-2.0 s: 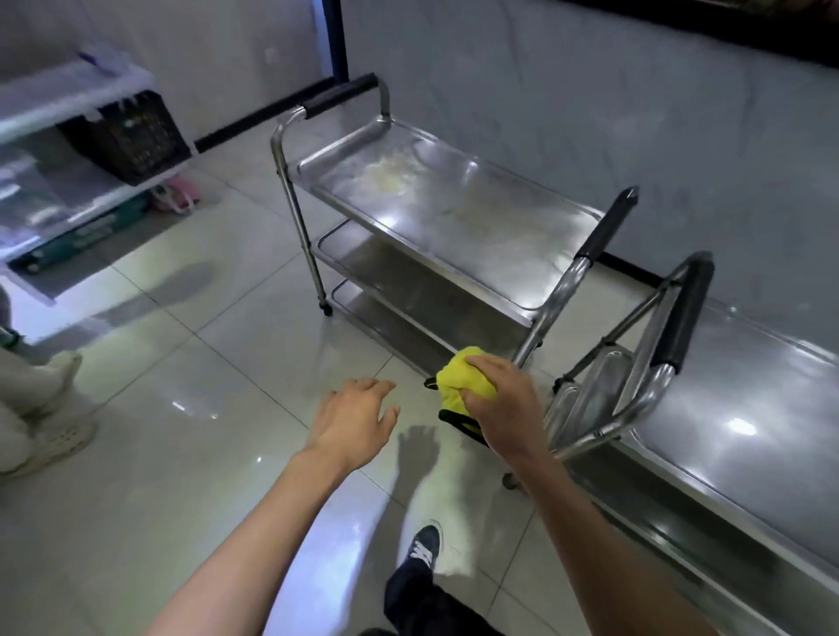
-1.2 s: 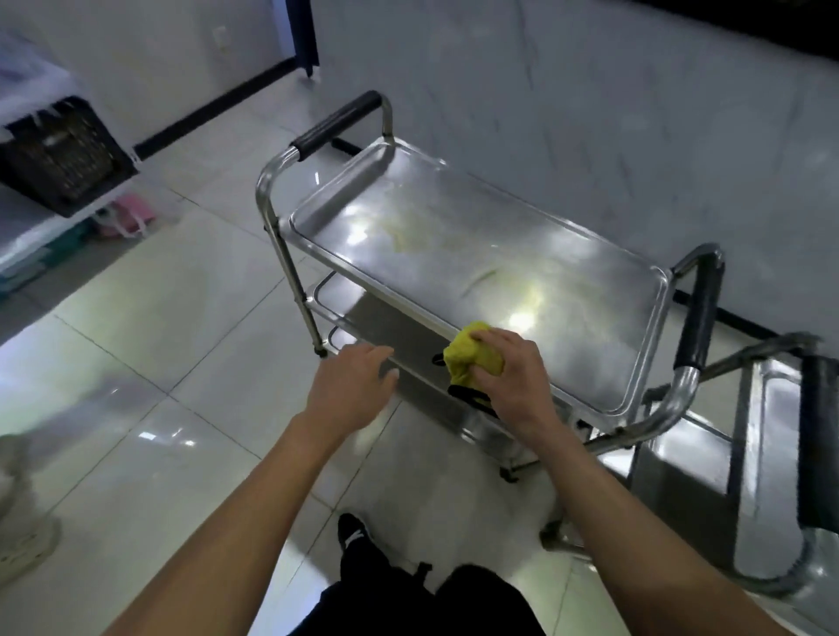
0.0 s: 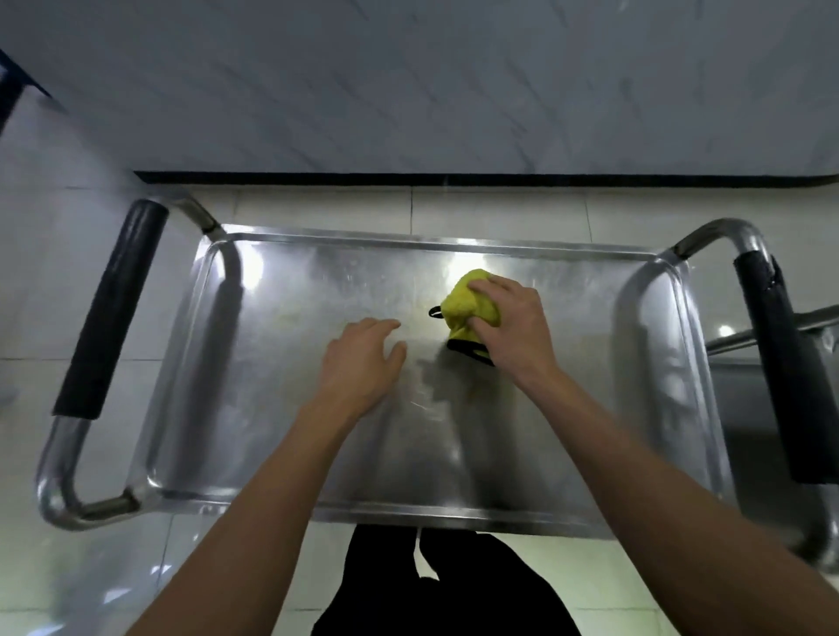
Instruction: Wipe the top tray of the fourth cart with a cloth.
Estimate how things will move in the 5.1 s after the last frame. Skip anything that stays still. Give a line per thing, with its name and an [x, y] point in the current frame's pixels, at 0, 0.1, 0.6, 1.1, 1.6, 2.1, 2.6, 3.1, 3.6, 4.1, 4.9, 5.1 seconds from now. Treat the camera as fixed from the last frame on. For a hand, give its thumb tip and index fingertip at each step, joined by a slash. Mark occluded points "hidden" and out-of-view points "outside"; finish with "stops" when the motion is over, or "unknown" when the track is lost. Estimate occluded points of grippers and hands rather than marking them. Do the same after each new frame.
yellow cloth with black trim: [468, 308] [461, 288] [451, 278] [463, 265] [485, 268] [636, 283] [619, 307] [473, 306] [478, 316] [663, 346] [535, 363] [461, 360]
left hand: [402, 343]/[395, 321] [396, 322]/[392, 302] [410, 271]/[416, 260] [419, 262]/[430, 240] [442, 264]/[436, 243] [527, 271]/[524, 252] [526, 272]/[524, 254] [411, 311]/[418, 298] [425, 313]/[425, 302] [509, 343]/[502, 336] [435, 373]/[431, 365] [409, 384]/[406, 385]
right hand: [473, 322]/[472, 284] [465, 298]/[468, 261] [444, 292]/[448, 266] [445, 279]/[447, 250] [473, 284]/[475, 256] [621, 292]/[631, 268] [603, 318]/[612, 293] [457, 322]/[461, 293] [464, 332]/[468, 301] [646, 355]/[658, 329] [523, 377]/[519, 350] [449, 378]/[442, 350]

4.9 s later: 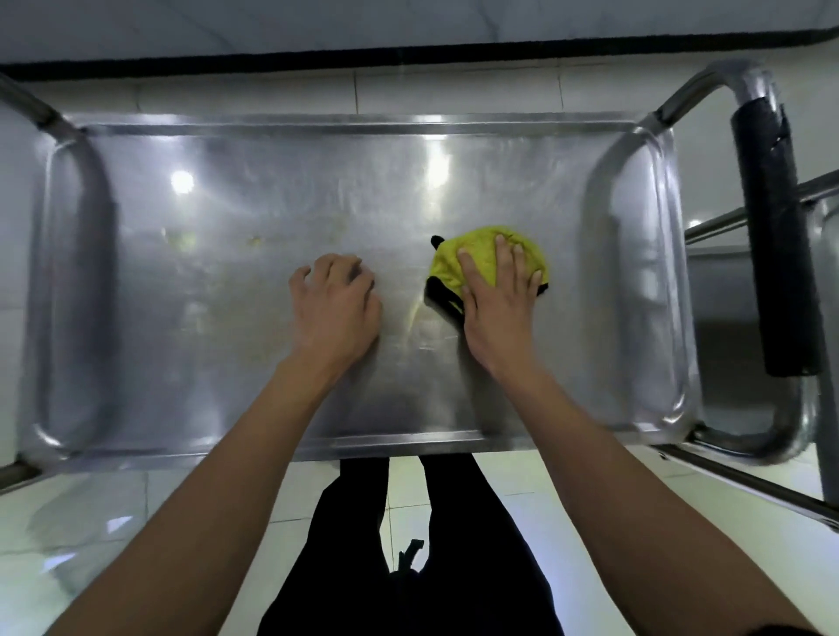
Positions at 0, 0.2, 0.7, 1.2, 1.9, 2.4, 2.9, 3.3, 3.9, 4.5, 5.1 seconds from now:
yellow cloth with black trim: [485, 269] [398, 274] [427, 284] [635, 295] [512, 336] [428, 354] [643, 366] [645, 402] [428, 413] [390, 415] [388, 262]
left hand: [366, 293]/[363, 284] [335, 309]/[336, 311] [363, 311]/[358, 307] [494, 323]/[483, 314] [387, 371]/[382, 361] [362, 398]/[362, 372] [520, 401]/[511, 391] [524, 411]/[519, 395] [335, 460]/[341, 439] [295, 455]/[305, 436] [295, 313]/[302, 292]
right hand: [472, 287]/[466, 255] [385, 296]/[375, 264] [415, 307]/[406, 272] [620, 310]/[621, 275] [497, 354]/[495, 318] [418, 379]/[403, 344] [625, 384]/[624, 346] [630, 421]/[628, 383] [415, 440]/[404, 402] [367, 435]/[375, 392] [398, 285]/[391, 244]

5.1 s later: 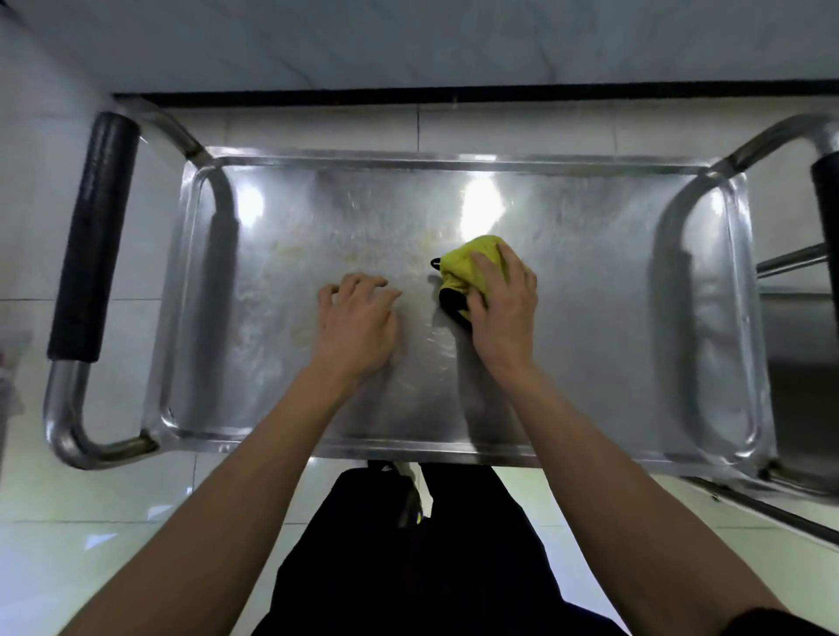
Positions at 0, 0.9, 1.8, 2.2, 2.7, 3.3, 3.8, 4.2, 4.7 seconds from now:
yellow cloth with black trim: [471, 273] [426, 187] [213, 182] [315, 203] [469, 245] [331, 256] [210, 234] [286, 256] [463, 303]
left hand: [387, 310]/[392, 294] [284, 230]/[280, 218] [207, 268]/[205, 249] [270, 268]/[267, 252] [382, 275]/[377, 262] [242, 307]/[237, 294] [202, 323]/[197, 301] [239, 327]/[234, 313] [374, 335]/[369, 321]
right hand: [478, 293]/[475, 257] [416, 211]/[412, 178] [221, 212]/[199, 187] [322, 235]/[298, 204] [468, 275]/[451, 241] [331, 288]/[310, 259] [215, 261]/[189, 241] [291, 286]/[267, 260] [461, 332]/[444, 302]

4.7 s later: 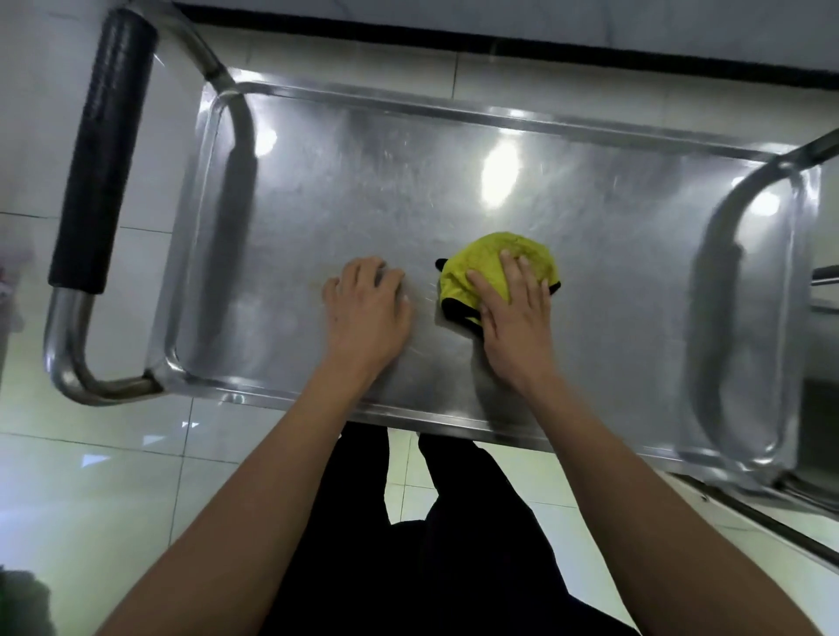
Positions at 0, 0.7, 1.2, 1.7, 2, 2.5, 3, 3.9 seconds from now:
yellow cloth with black trim: [497, 277] [316, 259] [207, 238] [371, 310] [465, 350] [370, 357] [191, 305] [317, 363]
left hand: [399, 299]/[394, 284] [239, 326]/[229, 311] [210, 331]/[201, 308] [320, 376]/[304, 360] [374, 391]/[360, 373] [286, 419]/[279, 404] [213, 410]/[221, 401] [220, 408]/[225, 401]
right hand: [489, 307]/[476, 273] [320, 292]/[292, 263] [216, 266]/[188, 245] [378, 341]/[347, 316] [467, 380]/[442, 352] [380, 390]/[347, 368] [210, 335]/[172, 318] [330, 397]/[305, 382]

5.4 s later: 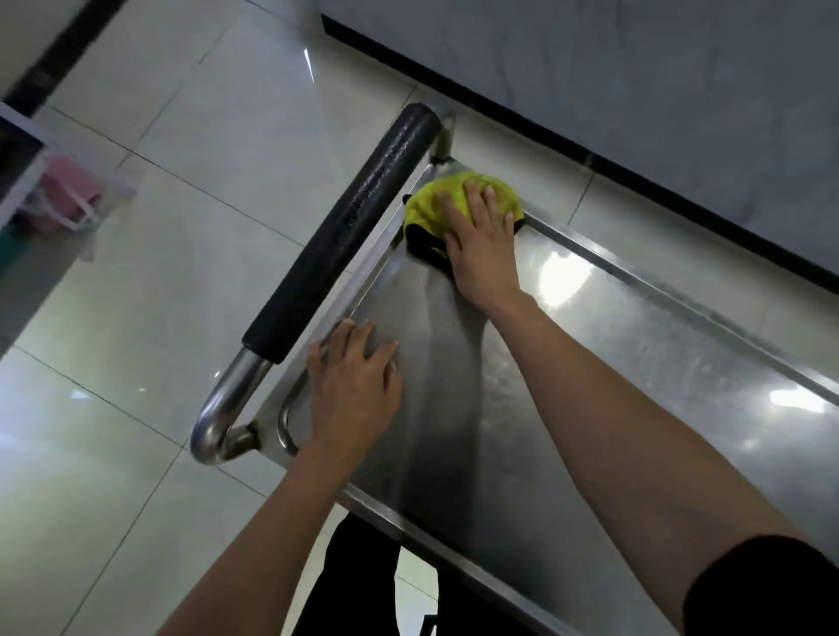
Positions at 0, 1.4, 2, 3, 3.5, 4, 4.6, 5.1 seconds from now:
yellow cloth with black trim: [461, 215] [316, 397] [278, 464] [435, 309] [468, 248] [448, 385] [370, 513] [490, 406]
left hand: [394, 364]/[392, 339] [284, 593]/[266, 584] [287, 563]/[278, 560] [383, 422]/[377, 392] [388, 357]/[394, 347] [372, 367]/[393, 336] [369, 394]/[390, 341] [410, 361]/[424, 350]
right hand: [452, 235]/[447, 195] [318, 423]/[292, 392] [283, 492]/[254, 465] [433, 330]/[412, 302] [461, 277]/[444, 241] [430, 410]/[428, 371] [344, 530]/[358, 490] [468, 419]/[485, 378]

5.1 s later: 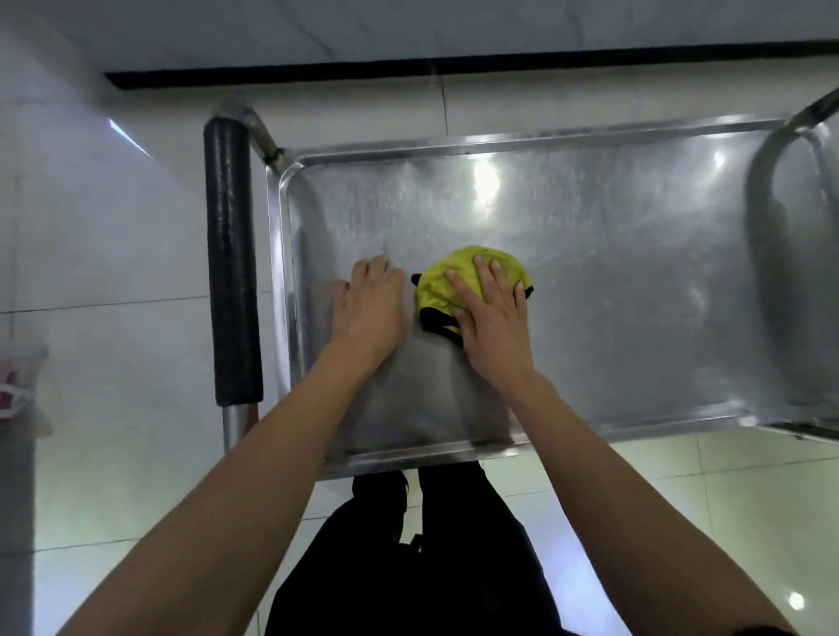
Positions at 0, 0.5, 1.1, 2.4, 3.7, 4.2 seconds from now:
yellow cloth with black trim: [472, 288] [440, 153] [504, 377] [528, 144] [623, 305] [605, 152]
left hand: [390, 296]/[395, 283] [404, 279]/[395, 272] [442, 322]/[439, 292] [498, 293]/[478, 263] [547, 281]/[547, 271] [574, 272]/[554, 264]
right hand: [462, 310]/[454, 271] [427, 175]/[419, 139] [492, 403]/[486, 363] [519, 163]/[510, 128] [613, 325]/[605, 288] [595, 174]/[586, 140]

